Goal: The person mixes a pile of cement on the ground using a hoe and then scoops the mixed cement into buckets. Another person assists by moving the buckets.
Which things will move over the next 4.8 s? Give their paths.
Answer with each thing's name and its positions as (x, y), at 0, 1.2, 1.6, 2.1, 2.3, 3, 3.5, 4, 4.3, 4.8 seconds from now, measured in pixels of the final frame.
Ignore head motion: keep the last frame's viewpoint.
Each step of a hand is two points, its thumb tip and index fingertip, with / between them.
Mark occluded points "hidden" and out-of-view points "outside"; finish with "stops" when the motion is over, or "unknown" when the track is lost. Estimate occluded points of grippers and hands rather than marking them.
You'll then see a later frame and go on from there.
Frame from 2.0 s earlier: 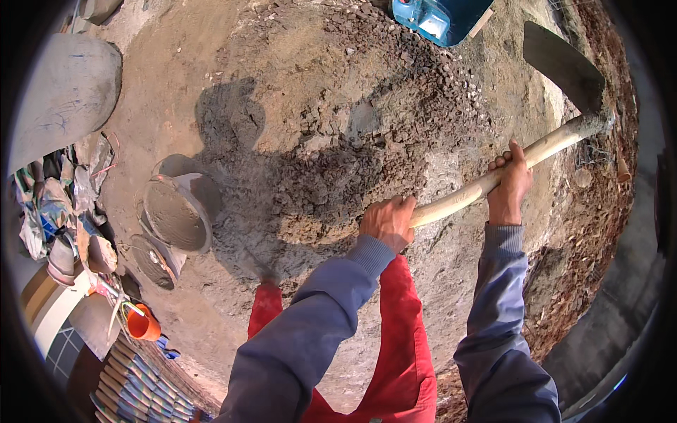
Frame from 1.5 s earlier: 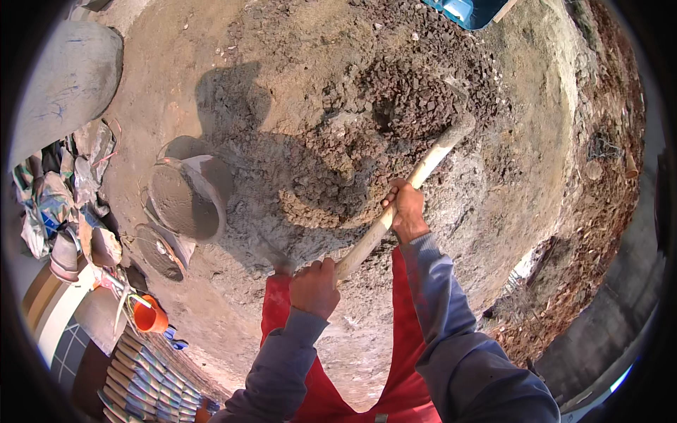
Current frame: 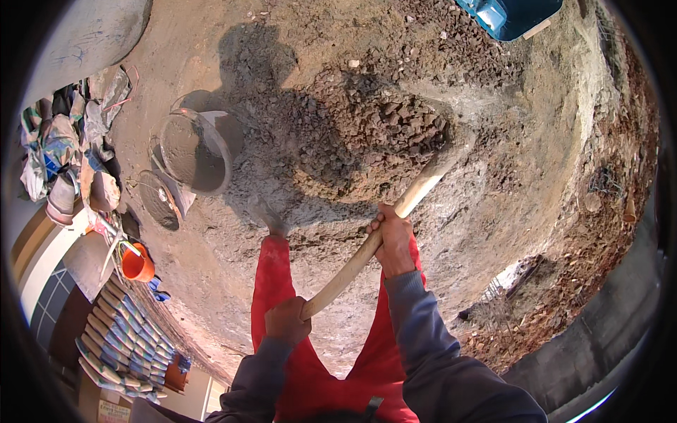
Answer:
wooden-handled hoe: (415, 195) (410, 166) (344, 211) (201, 296) (199, 233) (356, 94) (342, 168) (238, 233) (151, 273) (255, 237)
left hand: (308, 315)/(303, 309) (364, 306)/(359, 300) (338, 335)/(323, 324) (186, 397)/(178, 387) (187, 330)/(184, 328) (367, 260)/(359, 253) (367, 326)/(352, 319) (230, 409)/(226, 381) (178, 403)/(170, 391) (230, 305)/(224, 300)
right hand: (381, 202)/(385, 209) (388, 175)/(407, 176) (344, 189)/(348, 195) (190, 296)/(199, 301) (172, 259)/(179, 260) (345, 124)/(362, 128) (339, 188)/(342, 197) (282, 201)/(288, 207) (172, 276)/(180, 283) (198, 264)/(204, 261)

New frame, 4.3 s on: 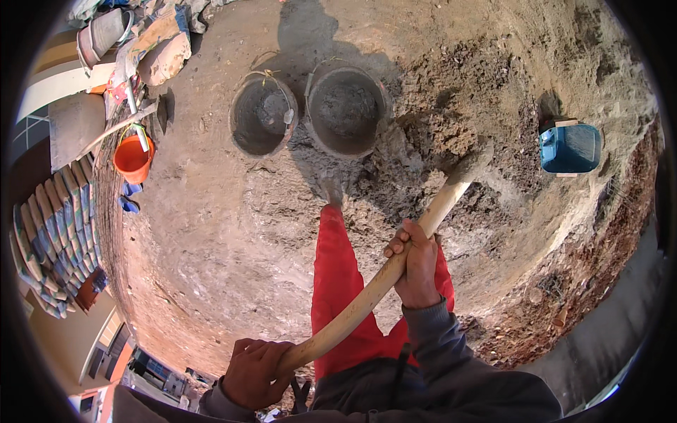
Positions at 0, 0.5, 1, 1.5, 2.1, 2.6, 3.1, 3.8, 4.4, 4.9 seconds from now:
wooden-handled hoe: (436, 211) (374, 208) (561, 169) (463, 194) (573, 135) (537, 153) (459, 208) (578, 131) (596, 127) (595, 125)
blue cut-open plastic jerrycan: (569, 148) (569, 148) (569, 148) (569, 148) (569, 148) (569, 148) (569, 148) (569, 148) (569, 148) (588, 177)
left hand: (293, 371)/(289, 354) (275, 257)/(274, 250) (471, 208)/(470, 200) (406, 280)/(400, 276) (529, 178)/(526, 168) (508, 196)/(502, 192) (398, 294)/(396, 286) (569, 143)/(563, 137) (591, 133)/(586, 127) (589, 129)/(585, 124)
right hand: (408, 218)/(410, 226) (341, 210)/(351, 210) (544, 164)/(541, 167) (452, 204)/(448, 209) (559, 137)/(562, 141) (520, 162)/(525, 165) (453, 224)/(455, 226) (542, 174)/(542, 172) (553, 124)/(553, 115) (593, 184)/(599, 185)

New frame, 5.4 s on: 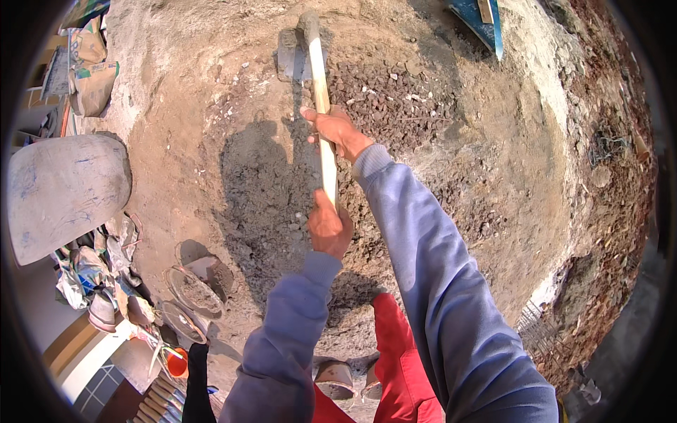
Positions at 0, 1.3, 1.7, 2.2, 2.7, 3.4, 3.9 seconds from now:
wooden-handled hoe: (320, 95) (372, 241) (421, 247) (437, 191) (341, 298) (435, 260) (328, 355)
left hand: (341, 208)/(328, 198) (339, 353)/(332, 346) (353, 352)/(349, 344) (396, 267)/(389, 259) (272, 387)/(267, 381) (373, 328)/(373, 325) (262, 406)/(259, 403)
right hand: (302, 112)/(319, 121) (354, 262)/(367, 265) (381, 282)/(386, 283) (422, 200)/(424, 210) (317, 304)/(322, 308) (433, 252)/(432, 256) (301, 359)/(309, 363)

